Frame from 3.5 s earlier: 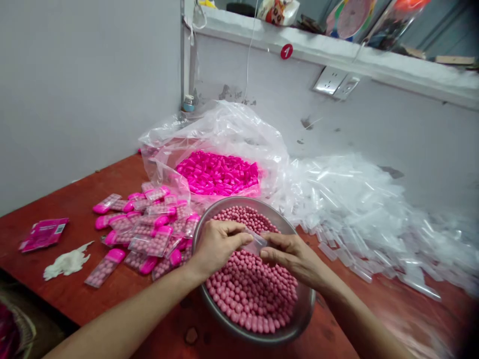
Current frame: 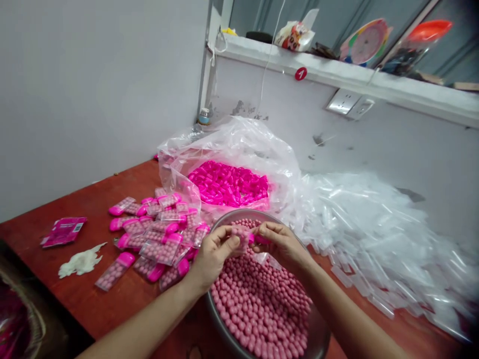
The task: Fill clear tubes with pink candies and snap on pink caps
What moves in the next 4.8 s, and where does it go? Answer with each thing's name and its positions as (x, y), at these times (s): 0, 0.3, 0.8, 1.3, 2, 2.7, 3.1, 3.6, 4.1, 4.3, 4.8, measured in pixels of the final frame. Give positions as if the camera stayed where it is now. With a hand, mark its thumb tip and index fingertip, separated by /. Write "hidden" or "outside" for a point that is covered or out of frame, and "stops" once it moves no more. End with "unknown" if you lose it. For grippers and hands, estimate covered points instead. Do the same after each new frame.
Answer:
clear plastic tube: (239, 238) (248, 251) (247, 248) (245, 249) (243, 256) (170, 206) hidden hidden hidden hidden hidden
pink cap: (256, 238) (264, 265) (257, 249) (255, 247) (255, 257) (184, 200) hidden hidden hidden hidden hidden
clear plastic tube: (260, 256) hidden hidden hidden hidden (263, 255) (245, 252) (236, 251) (251, 240) (253, 243) (252, 248)
left hand: (241, 237)/(245, 232) (249, 250)/(255, 243) (247, 251)/(256, 243) (246, 248)/(254, 242) (250, 257)/(260, 251) (179, 206)/(178, 195) (232, 239)/(238, 226) (232, 239)/(240, 228) (248, 247)/(254, 240) (248, 248)/(254, 241) (246, 250)/(253, 247)
right hand: (258, 230)/(257, 236) (259, 255)/(249, 243) (263, 255)/(252, 237) (266, 257)/(255, 235) (261, 257)/(255, 252) (273, 250)/(269, 244) (255, 254)/(248, 256) (239, 259)/(227, 251) (257, 247)/(257, 233) (262, 248)/(256, 231) (258, 258)/(256, 247)

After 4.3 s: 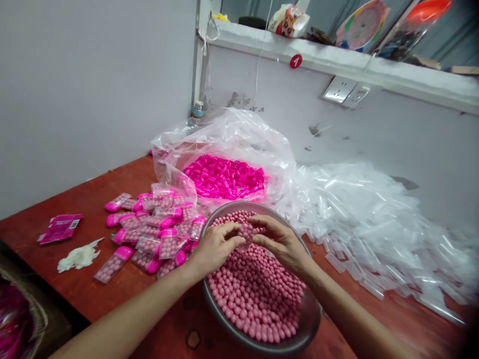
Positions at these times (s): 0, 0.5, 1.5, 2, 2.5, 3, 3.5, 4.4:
clear plastic tube: (246, 232) (244, 238) (232, 229) (230, 227) (227, 226) (231, 224) (228, 220) (239, 231)
large clear plastic bag of pink caps: (225, 164) (225, 164) (225, 164) (227, 172) (230, 150) (225, 168) stops
right hand: (255, 237)/(249, 221) (252, 246)/(249, 236) (238, 182)/(237, 174) (229, 148)/(229, 146) (257, 119)/(257, 114) (241, 172)/(238, 175) (241, 182)/(239, 184) (256, 236)/(249, 229)

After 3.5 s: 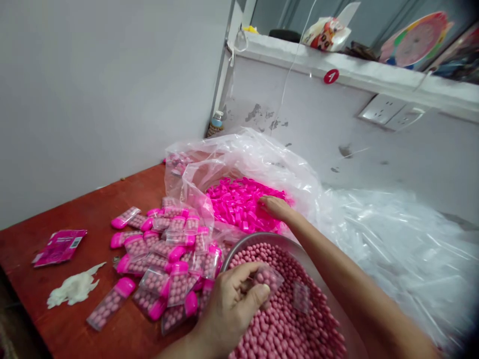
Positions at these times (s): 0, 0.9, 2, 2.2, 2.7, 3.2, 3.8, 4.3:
clear plastic tube: (267, 280) (263, 280) (265, 272) (261, 269) (233, 251) (174, 212) stops
pink cap: hidden (281, 275) (279, 268) (275, 265) (247, 244) (162, 212) stops
clear plastic tube: (301, 297) (301, 297) (301, 297) (301, 297) (301, 297) (296, 294) (260, 291) (283, 297)
left hand: (266, 285)/(270, 267) (277, 301)/(286, 290) (271, 285)/(277, 273) (270, 286)/(276, 275) (252, 261)/(251, 251) (208, 241)/(209, 223) (258, 279)/(266, 259) (279, 301)/(284, 283)
right hand: (262, 205)/(260, 206) (303, 307)/(293, 294) (279, 313)/(289, 265) (268, 299)/(282, 260) (298, 288)/(307, 245) (297, 298)/(299, 293) (263, 303)/(252, 286) (293, 314)/(286, 279)

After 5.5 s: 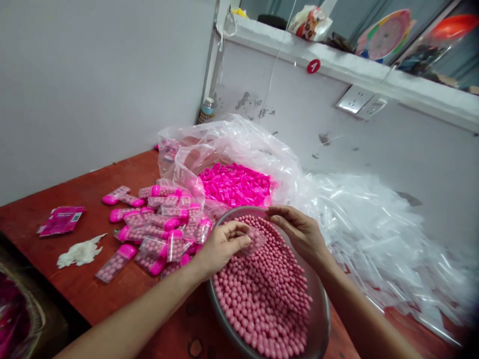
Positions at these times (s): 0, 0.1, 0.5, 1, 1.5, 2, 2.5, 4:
clear plastic tube: (252, 239) (255, 245) (251, 239) (240, 231) (249, 245) (240, 248) (251, 245) (246, 239)
pink cap: hidden hidden hidden (252, 190) (258, 237) (248, 242) (275, 262) (284, 275)
left hand: (252, 241)/(254, 231) (252, 242)/(257, 233) (248, 237)/(255, 234) (239, 220)/(250, 222) (254, 251)/(260, 248) (250, 254)/(249, 265) (252, 251)/(258, 237) (252, 244)/(251, 229)
right hand: (274, 217)/(269, 211) (268, 206)/(264, 201) (231, 182)/(229, 184) (247, 190)/(246, 189) (261, 250)/(265, 250) (253, 256)/(266, 258) (271, 255)/(273, 259) (273, 238)/(268, 232)

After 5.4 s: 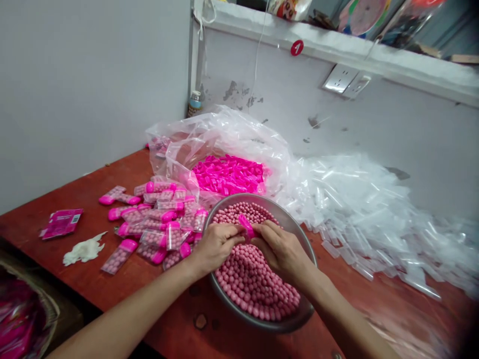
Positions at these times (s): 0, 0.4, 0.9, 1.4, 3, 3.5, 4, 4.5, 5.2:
clear plastic tube: (239, 232) (240, 236) (236, 221) (232, 220) hidden hidden hidden hidden hidden
pink cap: (246, 225) (248, 230) (245, 215) (241, 214) hidden hidden hidden hidden hidden
clear plastic tube: hidden hidden hidden hidden (334, 247) (315, 223) (255, 231) (240, 226) (252, 229)
left hand: (246, 238)/(252, 241) (246, 239)/(254, 247) (238, 224)/(245, 217) (239, 222)/(246, 218) (241, 228)/(244, 214) (262, 232)/(265, 218) (256, 234)/(258, 227) (227, 212)/(234, 201) (248, 232)/(259, 225)
right hand: (257, 239)/(251, 236) (254, 239)/(241, 218) (240, 244)/(247, 205) (237, 233)/(242, 206) (331, 243)/(332, 241) (318, 222)/(309, 220) (266, 230)/(254, 222) (242, 228)/(238, 228) (259, 236)/(252, 223)

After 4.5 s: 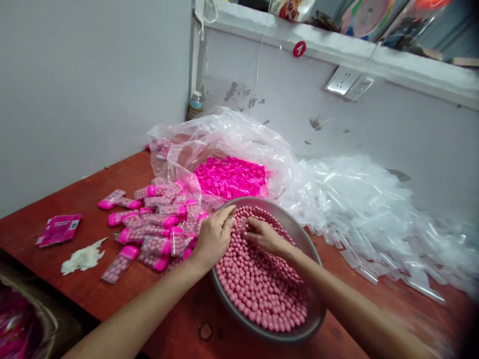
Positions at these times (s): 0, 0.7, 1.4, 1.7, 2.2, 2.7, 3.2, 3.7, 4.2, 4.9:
clear plastic tube: (243, 230) (258, 236) (257, 240) (256, 236) (247, 229) (243, 222) (240, 223) (252, 230) (246, 242) (249, 240)
pink cap: hidden hidden hidden hidden hidden (252, 182) (250, 226) (266, 224) (258, 240) (261, 238)
left hand: (232, 218)/(238, 206) (254, 239)/(264, 231) (254, 242)/(264, 234) (253, 236)/(261, 235) (249, 228)/(252, 228) (242, 222)/(247, 219) (242, 218)/(243, 216) (251, 233)/(256, 224) (252, 242)/(262, 234) (254, 241)/(262, 230)
right hand: (245, 233)/(242, 233) (265, 243)/(257, 229) (265, 249)/(262, 242) (274, 245)/(274, 243) (249, 183)/(246, 185) (248, 181)/(249, 181) (250, 231)/(244, 218) (267, 231)/(260, 217) (260, 245)/(258, 244) (266, 236)/(259, 230)

